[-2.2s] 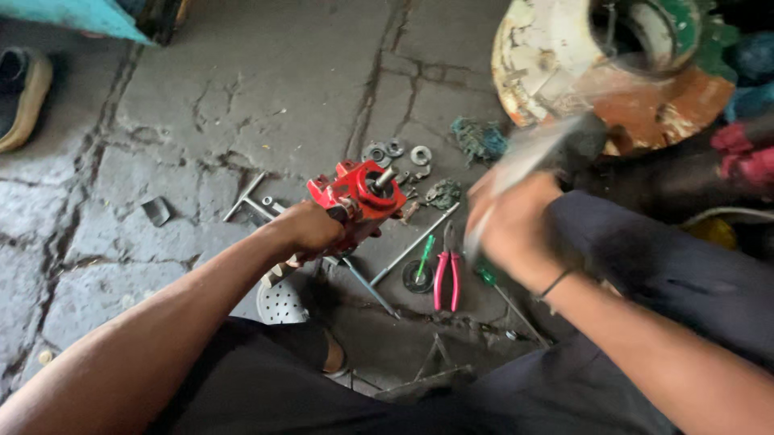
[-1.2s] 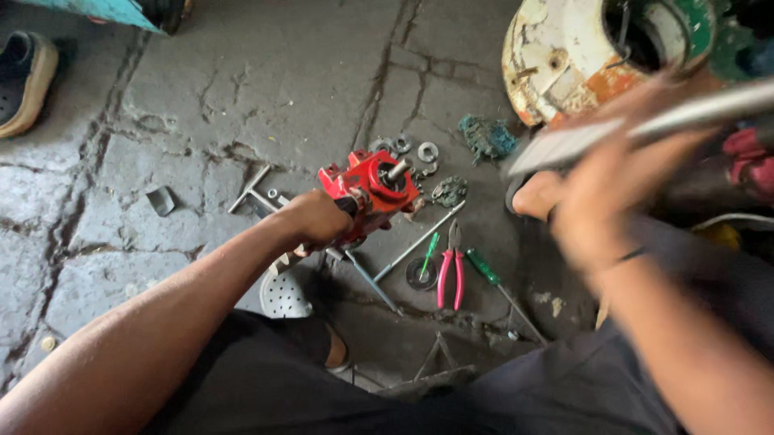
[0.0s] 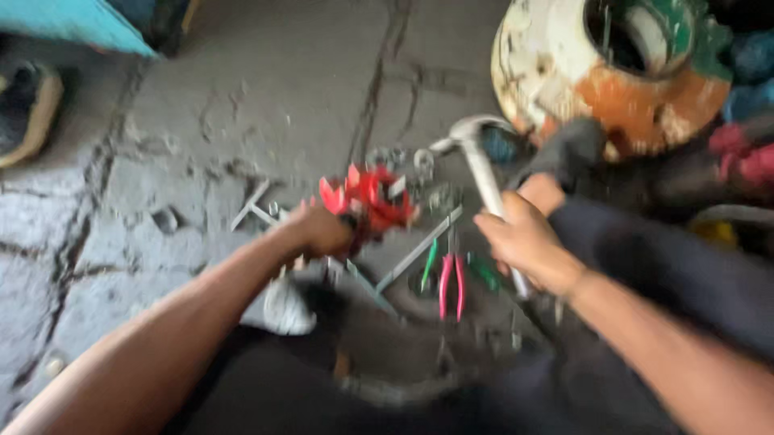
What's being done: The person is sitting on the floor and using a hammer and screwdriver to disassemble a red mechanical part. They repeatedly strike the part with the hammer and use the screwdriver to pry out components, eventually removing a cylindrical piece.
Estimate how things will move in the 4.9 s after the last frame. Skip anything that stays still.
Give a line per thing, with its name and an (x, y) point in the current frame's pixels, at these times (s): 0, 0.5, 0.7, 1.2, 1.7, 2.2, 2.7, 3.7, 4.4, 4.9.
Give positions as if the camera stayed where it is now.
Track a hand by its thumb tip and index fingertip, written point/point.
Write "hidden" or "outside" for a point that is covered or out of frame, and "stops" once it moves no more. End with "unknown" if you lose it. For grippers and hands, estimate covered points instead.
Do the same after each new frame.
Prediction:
red pump housing with steel shaft and cylinders: (364, 208) (364, 204) (358, 216) (353, 209) (357, 217) (349, 210) (351, 197) (363, 194) (359, 207) (357, 204)
steel claw hammer: (484, 187) (468, 199) (611, 108) (539, 129) (497, 149) (491, 177) (473, 172) (467, 195) (522, 154) (527, 170)
left hand: (345, 244)/(340, 243) (337, 242)/(332, 246) (338, 242)/(330, 243) (334, 246)/(324, 238) (328, 245)/(321, 248) (342, 231)/(330, 227) (336, 227)/(332, 228) (346, 216)/(331, 226) (350, 232)/(346, 231) (338, 234)/(339, 231)
right hand: (494, 215)/(499, 207) (473, 224)/(485, 228) (578, 149)/(582, 154) (507, 172)/(518, 169) (483, 193)/(493, 192) (479, 192)/(487, 188) (474, 203)/(483, 203) (480, 197)/(497, 180) (503, 198)/(511, 203) (495, 199)/(520, 186)

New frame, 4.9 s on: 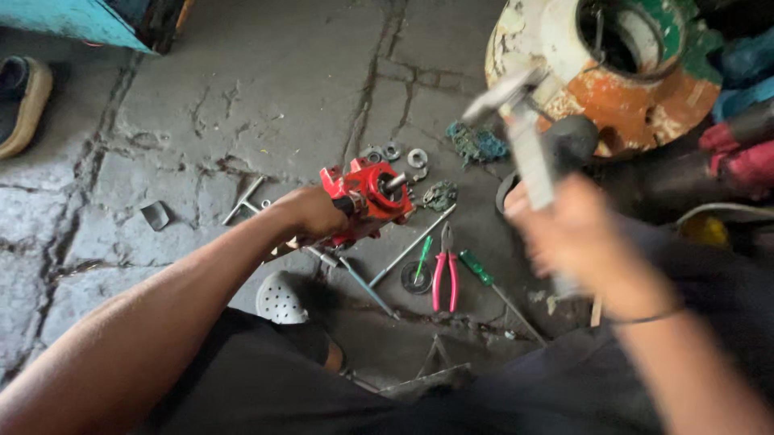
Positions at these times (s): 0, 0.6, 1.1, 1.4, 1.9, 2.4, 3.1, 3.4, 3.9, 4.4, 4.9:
red pump housing with steel shaft and cylinders: (364, 202) (357, 197) (364, 198) (381, 202) (375, 199) (359, 194) (366, 196) (348, 205) (352, 207) (346, 209) (383, 204)
steel claw hammer: (533, 167) (548, 184) (513, 178) (730, 134) outside outside (732, 150) (692, 133) (617, 162) (504, 219) (470, 202)
left hand: (346, 231)/(346, 229) (336, 240)/(337, 232) (346, 236)/(345, 232) (356, 248)/(353, 241) (352, 221)/(351, 219) (331, 218)/(328, 212) (336, 223)/(323, 223) (323, 219)/(314, 217) (350, 230)/(322, 226) (334, 231)/(319, 225) (305, 224)/(314, 243)
right hand: (501, 195)/(526, 183) (509, 216)/(518, 225) (503, 224)/(515, 228) (566, 204)/(570, 200) (646, 127)/(656, 138) (591, 113)/(592, 124) (484, 195)/(491, 200) (521, 178)/(526, 187) (512, 172)/(519, 181) (471, 253)/(477, 255) (462, 208)/(445, 214)

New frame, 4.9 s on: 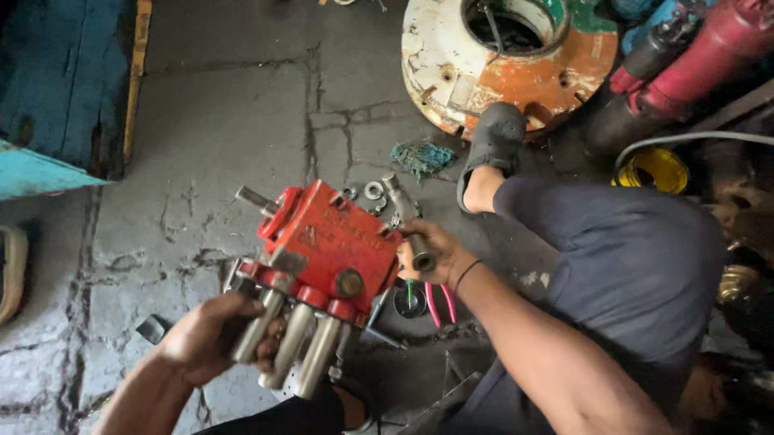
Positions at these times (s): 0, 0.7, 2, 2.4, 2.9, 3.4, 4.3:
red pump housing with steel shaft and cylinders: (327, 254) (303, 277) (329, 281) (327, 281) (324, 281) (317, 281) (331, 281)
steel claw hammer: (406, 217) (371, 218) (392, 232) (389, 233) (383, 234) (379, 233) (398, 227)
left hand: (258, 303)/(275, 316) (235, 305)/(259, 321) (270, 299)/(282, 317) (270, 295)/(279, 320) (264, 291)/(273, 312) (258, 289)/(271, 303) (281, 329)/(264, 352)
right hand: (402, 226)/(389, 237) (382, 248)/(372, 255) (385, 221)/(358, 245) (381, 222)/(350, 252) (375, 233)/(352, 249) (373, 239)/(355, 254) (398, 233)/(381, 240)

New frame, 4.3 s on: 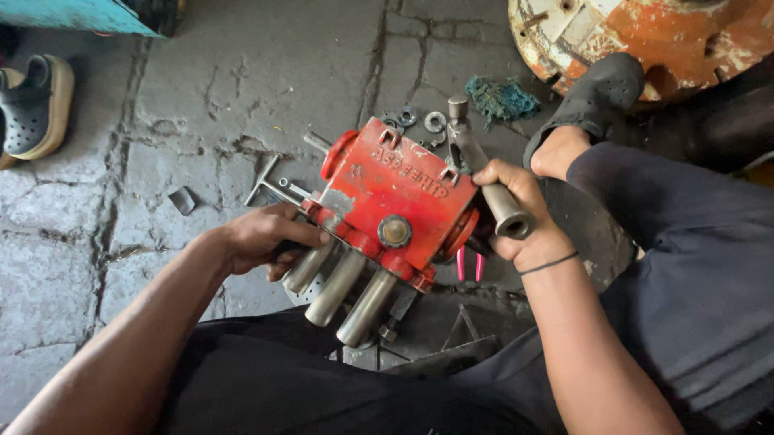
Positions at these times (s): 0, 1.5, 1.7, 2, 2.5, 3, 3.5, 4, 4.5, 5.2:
red pump housing with steel shaft and cylinders: (389, 205) (366, 177) (365, 177) (365, 182) (369, 188) (381, 187) (382, 177) (380, 195) stops
steel claw hammer: (481, 169) (454, 193) (451, 200) (452, 174) (446, 201) (459, 203) (471, 212) (461, 229) (522, 224) (454, 228)
left hand: (326, 240)/(303, 256) (344, 184)/(336, 169) (338, 182)/(336, 171) (337, 187)/(337, 177) (352, 186)/(350, 177) (382, 187)/(381, 177) (404, 196)/(392, 174) (389, 198)/(375, 189) stops
right hand: (480, 176)/(456, 177) (441, 231)/(442, 223) (436, 234)/(439, 228) (427, 206)/(435, 205) (430, 209)/(434, 220) (450, 204)/(449, 217) (466, 219)/(461, 231) (453, 226)/(456, 239) (502, 223)/(502, 233) (443, 224)/(449, 237)

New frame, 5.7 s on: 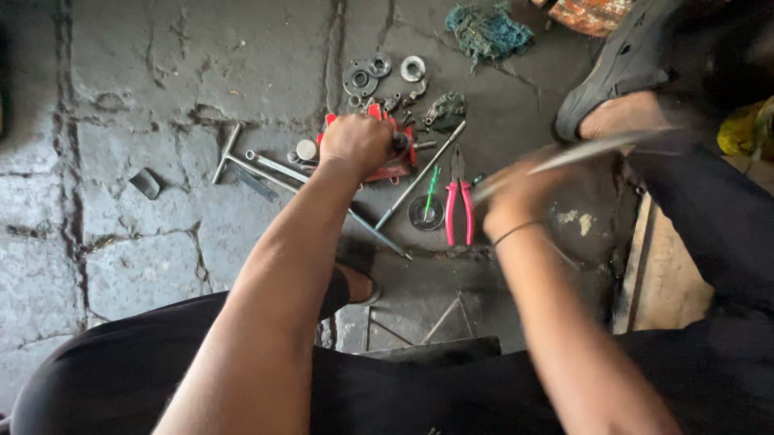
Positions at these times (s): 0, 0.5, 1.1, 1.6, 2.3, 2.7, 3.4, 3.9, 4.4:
red pump housing with steel shaft and cylinders: (373, 147) (364, 147) (360, 149) (360, 141) (358, 145) (353, 149) (355, 149) (350, 148) (342, 133)
steel claw hammer: (568, 157) (566, 133) (719, 93) (557, 131) (743, 119) (492, 143) (660, 135) (530, 186) (444, 184)
left hand: (385, 145)/(377, 142) (372, 143)/(369, 145) (380, 156)/(367, 146) (374, 143)/(366, 141) (367, 140)/(360, 141) (362, 147)/(360, 149) (360, 145)/(358, 147) (364, 143)/(357, 142) (362, 160)/(349, 153)
right hand: (539, 160)/(553, 159) (525, 140)/(525, 151) (667, 83)/(655, 99) (528, 149)/(531, 155) (699, 98)/(700, 104) (474, 166)/(481, 173) (614, 156)/(611, 166) (526, 203)/(525, 205) (434, 213)/(443, 225)

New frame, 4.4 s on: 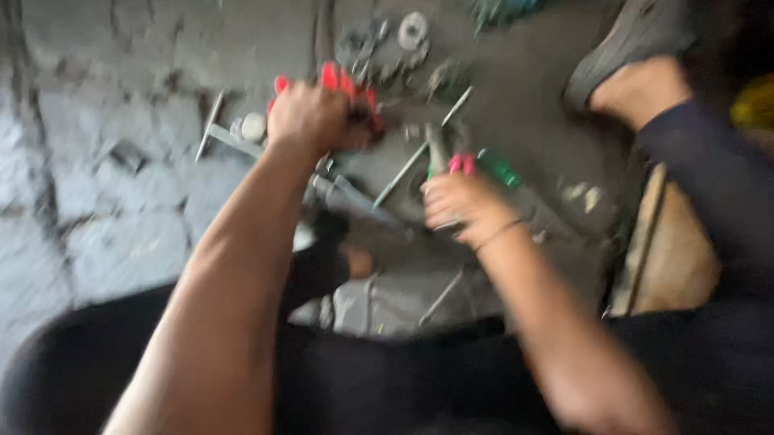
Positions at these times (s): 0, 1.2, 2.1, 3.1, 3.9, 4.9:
red pump housing with steel shaft and cylinders: (334, 114) (349, 125) (328, 130) (329, 112) (403, 151) (384, 134)
steel claw hammer: (439, 167) (573, 145) (448, 177) (517, 149) (550, 153) (550, 153)
left hand: (355, 142)/(341, 135) (361, 132)/(347, 123) (346, 133)/(328, 119) (341, 152)/(327, 105) (325, 210)/(307, 173) (346, 159)/(337, 144)
right hand: (429, 197)/(438, 210) (517, 135)/(512, 146) (435, 194)/(445, 200) (488, 172)/(508, 165) (476, 156)/(462, 122) (435, 143)/(451, 93)

